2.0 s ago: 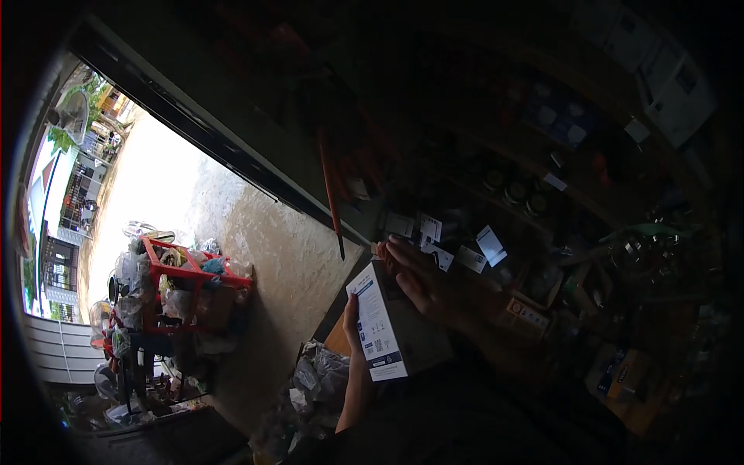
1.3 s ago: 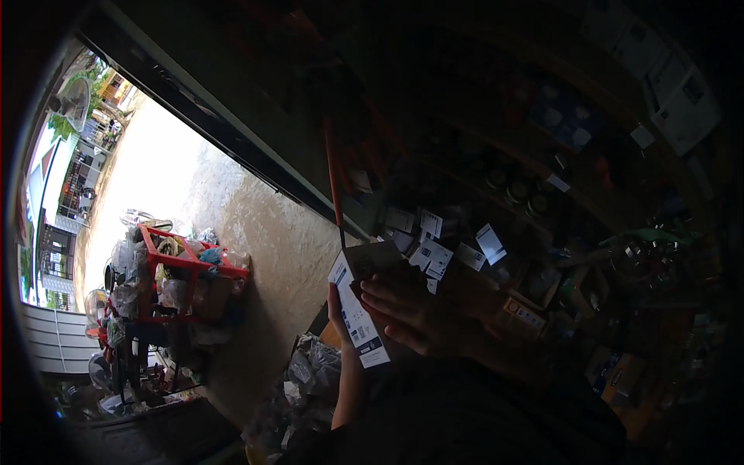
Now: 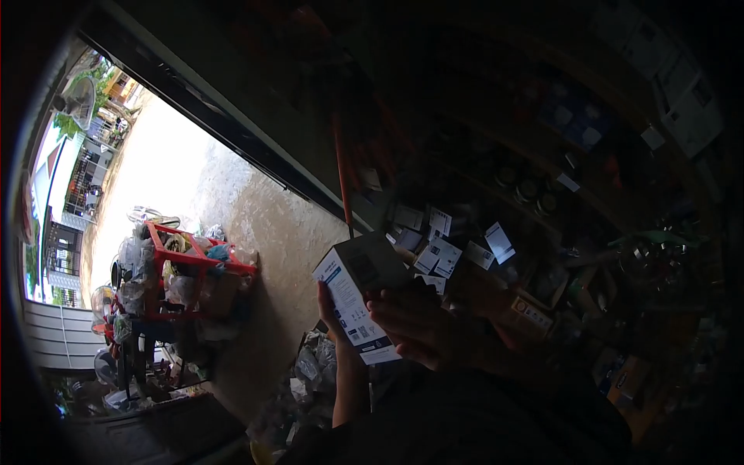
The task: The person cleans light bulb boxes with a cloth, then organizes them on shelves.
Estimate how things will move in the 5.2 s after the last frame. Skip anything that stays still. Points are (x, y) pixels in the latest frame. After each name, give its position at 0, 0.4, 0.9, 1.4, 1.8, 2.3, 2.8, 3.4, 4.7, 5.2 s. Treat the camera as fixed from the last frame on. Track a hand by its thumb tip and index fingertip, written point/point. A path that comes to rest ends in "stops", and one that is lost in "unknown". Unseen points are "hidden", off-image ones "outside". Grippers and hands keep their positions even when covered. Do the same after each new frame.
white LED bulb box: (366, 295) (376, 294) (370, 312) (365, 324) (374, 322) (393, 323) (393, 327) (375, 307) (369, 286) (348, 274)
orange-red cleaning cloth: (379, 300) (377, 286) (389, 272) (376, 239) (399, 251) (406, 298) (388, 269) (401, 263) hidden hidden
left hand: (319, 284)/(346, 269) (331, 278)/(362, 271) (317, 292)/(345, 273) (305, 305)/(325, 272) (315, 316)/(331, 282) (337, 295)/(368, 282) (341, 299)/(366, 286) (317, 318)/(313, 284) (337, 291)/(353, 279) (309, 290)/(328, 262)
right hand: (398, 346)/(372, 316) (387, 331)/(365, 293) (395, 308)/(377, 275) (380, 281)/(379, 232) (405, 253)/(397, 214) (410, 330)/(390, 286) (391, 302)/(374, 260) (404, 264)/(391, 258) (414, 279)/(412, 255) (418, 286)/(415, 253)

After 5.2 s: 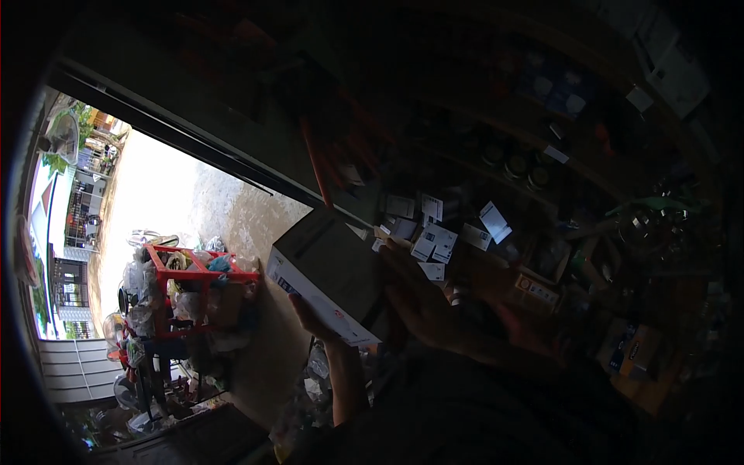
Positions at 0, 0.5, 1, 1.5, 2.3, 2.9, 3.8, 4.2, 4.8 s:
white LED bulb box: (329, 277) (362, 306) (362, 306) (369, 302) (333, 271) (372, 269) (363, 275) (378, 298) (385, 295)
left hand: (291, 297)/(309, 267) (318, 303)/(341, 274) (331, 292)/(359, 270) (341, 294)/(365, 277) (296, 286)/(316, 268) (327, 273)/(364, 256) (327, 286)/(352, 270) (328, 292)/(351, 272) (397, 336)/(347, 270)
right hand: (393, 284)/(387, 250) (364, 281)/(355, 236) (361, 303)/(347, 255) (367, 298)/(345, 263) (413, 278)/(399, 259) (417, 288)/(400, 247) (371, 362)/(346, 320) (414, 288)/(409, 247) (404, 318)/(383, 274)

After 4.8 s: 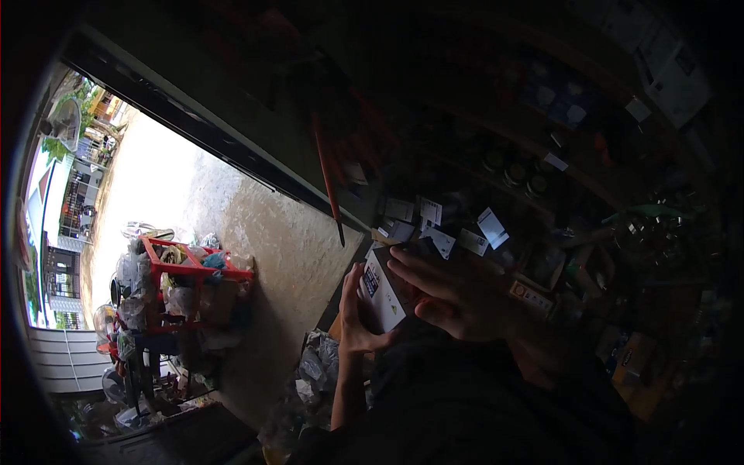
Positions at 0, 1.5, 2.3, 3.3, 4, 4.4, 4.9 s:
white LED bulb box: (393, 288) (406, 299) (377, 269) (344, 306) (308, 311) (308, 327) (361, 303)
orange-red cleaning cloth: hidden (412, 273) (452, 254) (391, 240) (329, 293) (470, 281) (526, 328)
left hand: (403, 330)/(356, 262) (415, 329)/(397, 277) (339, 280)/(362, 260) (324, 334)/(335, 308) (288, 336)/(308, 312) (300, 340)/(306, 338) (369, 295)/(342, 299)
right hand: (417, 307)/(397, 263) (396, 257)/(385, 246) (488, 226)/(457, 202) (398, 229)/(394, 223) (339, 299)/(334, 271) (476, 266)/(479, 267) (525, 318)/(536, 326)

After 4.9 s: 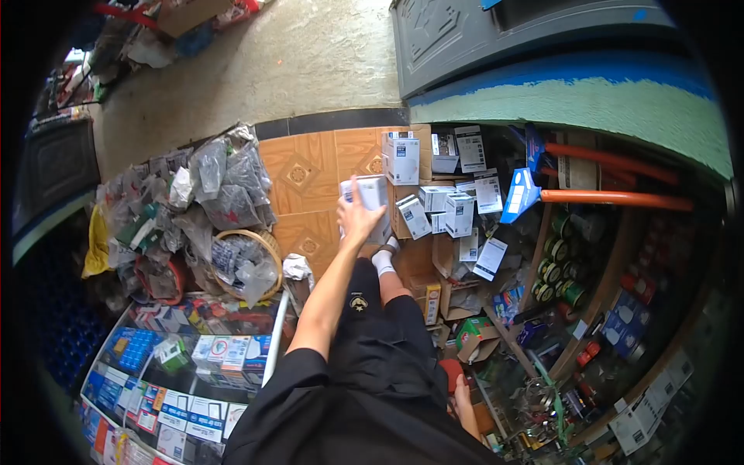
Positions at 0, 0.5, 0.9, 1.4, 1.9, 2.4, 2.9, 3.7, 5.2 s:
white LED bulb box: (365, 205) (430, 176) (456, 173) (448, 179) stops
orange-red cleaning cloth: (450, 374) (435, 367) (414, 367) (447, 361) (494, 349) (539, 400) (545, 407) (543, 397) (553, 367)
left hand: (384, 211)/(351, 176) (431, 188)/(449, 164) (456, 186)/(469, 170) (438, 200)/(449, 185) (510, 341)/(514, 321) (552, 390)/(552, 373) (559, 401)/(559, 381) (561, 389)/(560, 373) unknown
right hand: (461, 373)/(454, 377) (445, 367)/(444, 373) (425, 367)/(420, 371) (397, 379)/(391, 381) (502, 361)/(497, 343) (557, 406)/(552, 384) (547, 421)/(550, 396) (551, 404)/(552, 380) (557, 375)/(554, 356)

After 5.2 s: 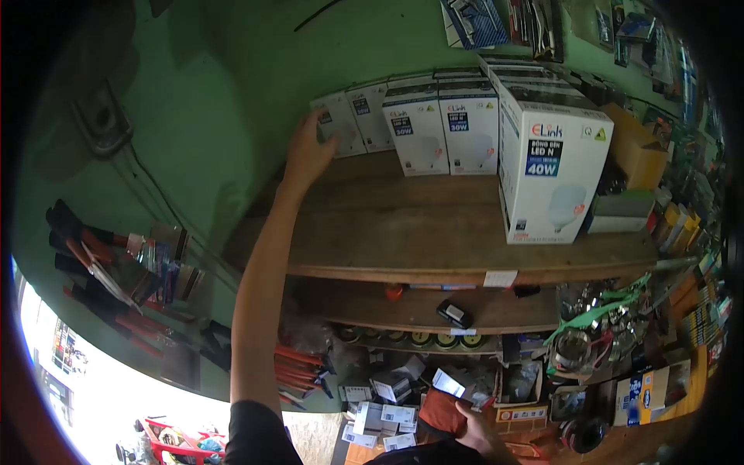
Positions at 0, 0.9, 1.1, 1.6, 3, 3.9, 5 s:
orange-red cleaning cloth: (443, 412) (461, 396) (464, 400) (413, 410) outside outside outside
white LED bulb box: (338, 124) (318, 119) (274, 125) (291, 406) outside outside outside
left hand: (336, 135)/(325, 109) (291, 111)/(275, 120) (229, 140)/(238, 138) (280, 396)/(296, 380) outside outside outside
right hand: (456, 405)/(442, 402) (478, 388)/(466, 384) (477, 390)/(459, 393) (430, 399)/(414, 396) outside outside outside

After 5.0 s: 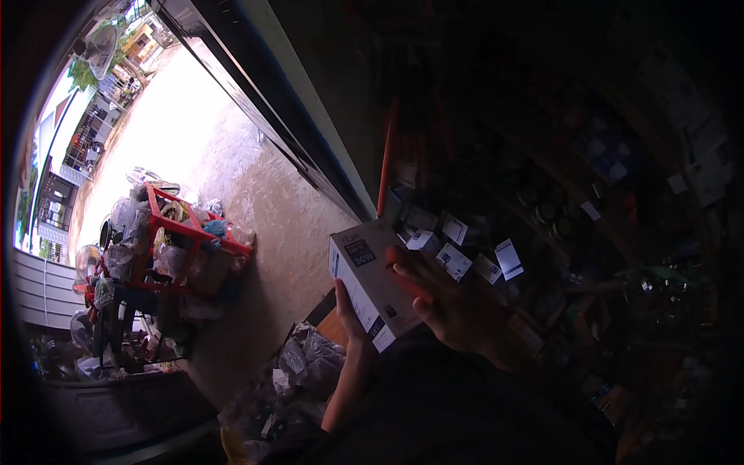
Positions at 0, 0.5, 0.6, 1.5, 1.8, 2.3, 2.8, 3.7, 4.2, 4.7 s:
orange-red cleaning cloth: (399, 263) (417, 243) (426, 227) (410, 253) (413, 257) (404, 331) (407, 283) (420, 330) (410, 296) (394, 296)
white LED bulb box: (374, 282) (383, 292) (397, 295) (399, 313) (403, 317) (390, 307) (405, 320) (401, 307) (412, 327) (407, 332)
left hand: (332, 281)/(351, 266) (350, 282)/(372, 275) (364, 284)/(382, 279) (358, 292)/(378, 274) (358, 280)/(376, 267) (353, 255)/(381, 263) (358, 261)/(383, 276) (363, 265)/(389, 272) (368, 263)/(395, 274) (381, 276)/(389, 271)
right hand: (412, 305)/(403, 263) (416, 267)/(415, 228) (425, 244)/(422, 213) (418, 285)/(405, 245) (433, 279)/(410, 258) (411, 372)/(390, 349) (416, 308)/(402, 273) (430, 355)/(407, 330) (396, 331)/(380, 293) (381, 327)/(366, 290)

